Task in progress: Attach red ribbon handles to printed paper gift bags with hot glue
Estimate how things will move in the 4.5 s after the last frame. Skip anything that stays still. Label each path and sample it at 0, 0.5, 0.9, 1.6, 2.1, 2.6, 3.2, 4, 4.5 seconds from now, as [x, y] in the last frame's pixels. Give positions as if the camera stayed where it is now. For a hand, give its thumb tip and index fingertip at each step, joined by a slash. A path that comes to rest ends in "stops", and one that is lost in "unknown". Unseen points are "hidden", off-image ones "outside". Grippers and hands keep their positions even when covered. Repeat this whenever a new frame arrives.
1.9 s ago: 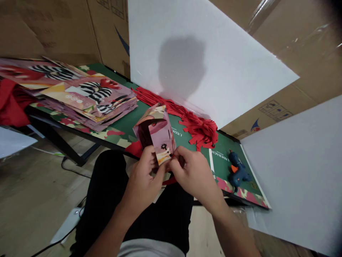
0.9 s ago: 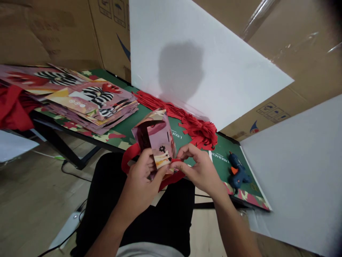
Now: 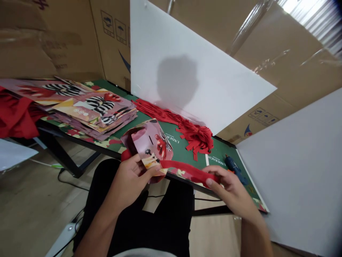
pink printed paper gift bag: [149, 144] [146, 143] [149, 144] [152, 144] [156, 146] [155, 149] [153, 147] [156, 147] [160, 143]
red ribbon handle: [190, 172] [211, 184] [191, 170] [162, 179] [171, 186] [168, 185] [171, 189] [174, 187] [183, 173]
left hand: [163, 167]/[152, 161] [155, 165]/[141, 150] [162, 164]/[141, 138] [162, 162]/[146, 150] [169, 169]/[156, 153] [168, 172]/[157, 158] [167, 172]/[157, 158] [169, 171]/[160, 157] [171, 177]/[160, 159]
right hand: [204, 178]/[201, 177] [263, 199]/[268, 202] [221, 152]/[214, 155] [153, 159]/[154, 154] [174, 152]/[165, 152] [174, 159]/[171, 156] [171, 161]/[169, 161] [176, 160]/[175, 153] [178, 165]/[178, 157]

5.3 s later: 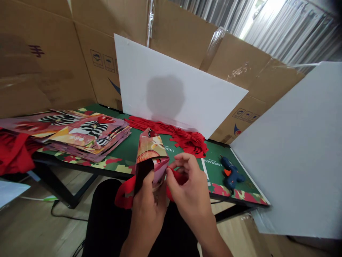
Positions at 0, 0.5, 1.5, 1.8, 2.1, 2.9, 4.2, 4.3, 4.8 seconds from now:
pink printed paper gift bag: [152, 155] [152, 156] [157, 157] [156, 156] [156, 157] [155, 156] [161, 157] [161, 156] [159, 139]
red ribbon handle: [170, 191] [171, 184] [172, 187] [173, 188] [169, 188] [175, 187] [174, 188] [176, 187] [167, 179]
left hand: [166, 184]/[158, 169] [164, 181]/[159, 167] [167, 183]/[162, 169] [166, 183]/[160, 170] [165, 182]/[159, 170] [166, 183]/[160, 169] [166, 185]/[165, 168] [166, 185]/[165, 165] [161, 155]/[169, 148]
right hand: [171, 170]/[174, 159] [164, 170]/[174, 163] [165, 175]/[173, 167] [163, 178]/[176, 163] [161, 173]/[172, 171] [165, 175]/[170, 170] [167, 174]/[182, 171] [171, 175]/[180, 173] [169, 149]/[176, 149]

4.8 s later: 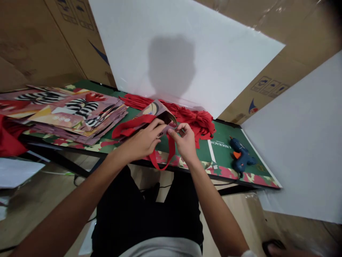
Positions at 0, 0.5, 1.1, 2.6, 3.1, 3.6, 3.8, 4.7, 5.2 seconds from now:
pink printed paper gift bag: [156, 118] [147, 117] [145, 118] [145, 118] [143, 120] [142, 120] stops
red ribbon handle: [162, 168] [148, 157] [149, 168] stops
left hand: [160, 137]/[169, 128] [152, 133]/[162, 131] [142, 159]/[146, 146] unknown
right hand: [168, 129]/[177, 130] [164, 133]/[165, 133] [161, 141]/[157, 134] [158, 141]/[155, 134] [157, 141]/[156, 140] [149, 127]/[144, 124] [149, 120]/[145, 120] [154, 115]/[150, 114] [236, 155]/[244, 163]

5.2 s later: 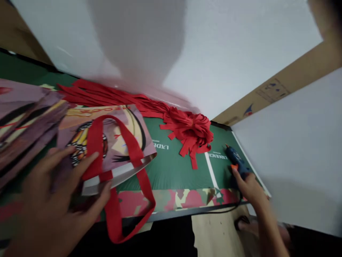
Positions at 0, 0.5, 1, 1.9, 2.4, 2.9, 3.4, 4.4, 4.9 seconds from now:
pink printed paper gift bag: [105, 146] [107, 144] [110, 145] [115, 145] [112, 145] [112, 145] [112, 146] [110, 148] [107, 149]
blue hot glue gun: [238, 165] [255, 168] [183, 177] [161, 182] [148, 183] [150, 180] [167, 177] [177, 182] [168, 176]
right hand: [234, 170]/[240, 176] [249, 183]/[243, 172] [179, 218]/[178, 202] [151, 216]/[153, 197] [140, 216]/[141, 203] [144, 213]/[148, 204] [161, 207]/[162, 201] [171, 207]/[176, 200] [167, 202]/[169, 200]

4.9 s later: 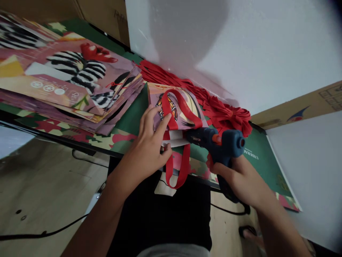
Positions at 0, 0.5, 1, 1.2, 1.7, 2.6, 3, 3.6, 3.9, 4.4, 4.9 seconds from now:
blue hot glue gun: [217, 146] [222, 147] [219, 147] [217, 145] [221, 148] [202, 145] [201, 146] [208, 146] [218, 145] [223, 146] [229, 147]
left hand: [165, 142]/[175, 116] [166, 142]/[174, 117] [166, 142]/[174, 117] [165, 142]/[175, 116] [166, 142]/[174, 116] [170, 142]/[171, 113] [172, 143]/[170, 110] [170, 144]/[171, 112] [169, 142]/[172, 113] stops
right hand: [211, 166]/[211, 166] [214, 168]/[213, 165] [211, 165]/[208, 162] [209, 165]/[208, 165] [213, 169]/[211, 166] [201, 166]/[197, 160] [199, 166]/[196, 162] [205, 168]/[203, 166] [210, 166]/[211, 165] unknown

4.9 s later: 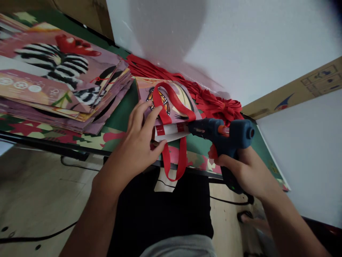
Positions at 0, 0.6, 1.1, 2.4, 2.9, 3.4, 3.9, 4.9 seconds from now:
blue hot glue gun: [223, 136] [209, 133] [211, 138] [197, 139] [211, 140] [203, 131] [227, 148] [235, 152]
right hand: [216, 159]/[214, 153] [208, 156]/[207, 154] [213, 161]/[206, 154] [196, 161]/[194, 157] [212, 163]/[207, 157] [213, 157]/[216, 152] [226, 170]/[217, 159] [233, 174]/[225, 161]

